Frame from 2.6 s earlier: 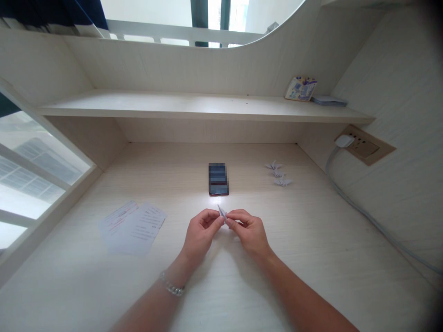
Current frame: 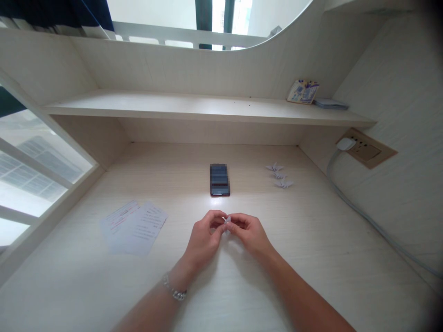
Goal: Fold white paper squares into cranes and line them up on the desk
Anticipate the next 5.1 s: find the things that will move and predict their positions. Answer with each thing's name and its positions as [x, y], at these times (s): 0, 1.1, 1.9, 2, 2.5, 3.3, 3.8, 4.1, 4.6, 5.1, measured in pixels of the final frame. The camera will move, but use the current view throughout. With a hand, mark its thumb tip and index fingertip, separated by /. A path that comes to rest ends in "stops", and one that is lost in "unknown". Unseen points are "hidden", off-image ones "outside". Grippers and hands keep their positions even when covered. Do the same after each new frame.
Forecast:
left hand: [228, 225]/[228, 218] [233, 229]/[231, 220] [224, 221]/[220, 212] [224, 221]/[218, 211] [226, 221]/[220, 209] [226, 222]/[221, 214] [225, 220]/[225, 214] [226, 220]/[227, 215] [226, 220]/[228, 217] [229, 223]/[230, 219]
right hand: [228, 225]/[224, 219] [230, 223]/[228, 224] [225, 229]/[227, 235] [224, 229]/[227, 236] [227, 223]/[228, 230] [228, 221]/[228, 222] [229, 221]/[225, 220] [230, 221]/[230, 217] stops

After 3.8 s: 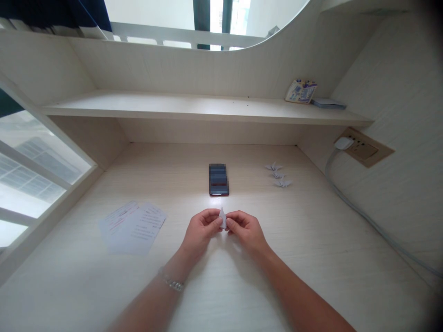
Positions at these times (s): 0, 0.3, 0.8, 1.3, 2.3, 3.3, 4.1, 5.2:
left hand: [223, 219]/[223, 213] [224, 220]/[225, 215] [224, 219]/[226, 216] [228, 222]/[228, 218] [228, 223]/[229, 222] [230, 225]/[230, 226] [228, 225]/[229, 227] [225, 221]/[226, 222]
right hand: [228, 221]/[224, 219] [229, 220]/[228, 216] [230, 221]/[226, 218] [229, 223]/[228, 220] [233, 224]/[229, 222] [234, 225]/[230, 226] [232, 226]/[229, 229] [232, 225]/[223, 223]

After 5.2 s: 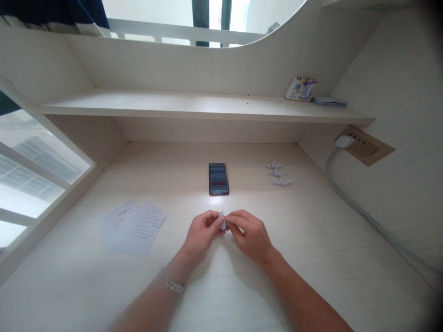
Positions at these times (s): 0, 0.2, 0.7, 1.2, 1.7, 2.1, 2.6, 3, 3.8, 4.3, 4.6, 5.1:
right hand: [232, 224]/[223, 222] [230, 222]/[226, 221] [228, 221]/[226, 222] [229, 221]/[226, 222] [230, 218]/[225, 219] [229, 219]/[227, 219] [234, 214]/[229, 216] [232, 215]/[228, 217] [234, 216]/[229, 210] [235, 217]/[227, 214] [232, 217]/[230, 212] [230, 222]/[228, 229]

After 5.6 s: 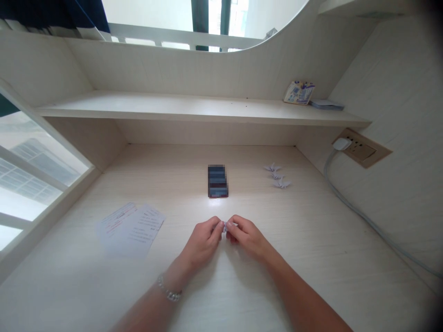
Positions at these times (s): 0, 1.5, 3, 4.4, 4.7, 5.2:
white paper crane: [225, 228] [225, 223] [225, 219] [225, 216] [221, 211] [223, 215]
left hand: [224, 223]/[222, 237] [223, 221]/[223, 231] [220, 217]/[221, 228] [216, 215]/[216, 222] [214, 212]/[213, 220] [219, 216]/[218, 224]
right hand: [228, 224]/[230, 234] [231, 222]/[232, 230] [236, 210]/[235, 220] [235, 210]/[233, 218] [241, 209]/[240, 209] [230, 218]/[226, 219]

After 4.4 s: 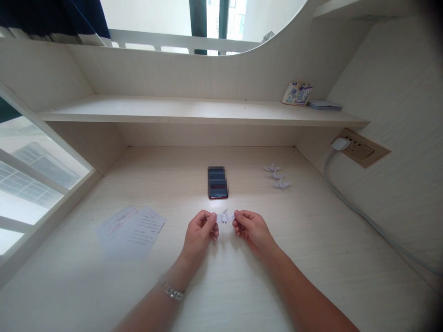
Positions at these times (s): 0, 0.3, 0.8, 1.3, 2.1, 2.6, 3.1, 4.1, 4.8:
white paper crane: [225, 218] [221, 213] [223, 217] [281, 190] [286, 193] stops
left hand: [217, 216]/[216, 224] [215, 213]/[213, 222] [219, 217]/[218, 225] [224, 222]/[223, 228] [230, 224]/[226, 228] [228, 224]/[226, 229] [223, 223]/[220, 228] [137, 238]/[127, 237] [138, 238]/[122, 237]
right hand: [235, 212]/[233, 219] [241, 211]/[240, 211] [230, 219]/[226, 220] [287, 194]/[285, 194] [293, 196]/[290, 195] [291, 197]/[291, 196] [250, 215]/[248, 218] [223, 225]/[222, 227] [224, 227]/[222, 228]

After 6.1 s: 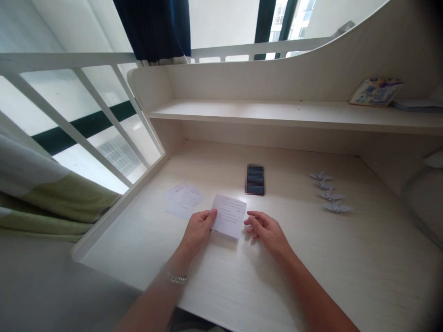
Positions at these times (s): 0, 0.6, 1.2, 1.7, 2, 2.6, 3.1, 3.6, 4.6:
white paper square with writing: [228, 217] [254, 220] [257, 226] [255, 220] stops
left hand: [217, 211]/[223, 221] [232, 223]/[236, 212] [246, 235]/[252, 235] [247, 216]/[245, 219] [246, 216]/[241, 210] [245, 214]/[240, 212] stops
right hand: [251, 219]/[248, 215] [267, 215]/[266, 219] [265, 250]/[261, 236] [268, 222]/[268, 222] [267, 220]/[271, 220] [267, 219]/[272, 223] stops

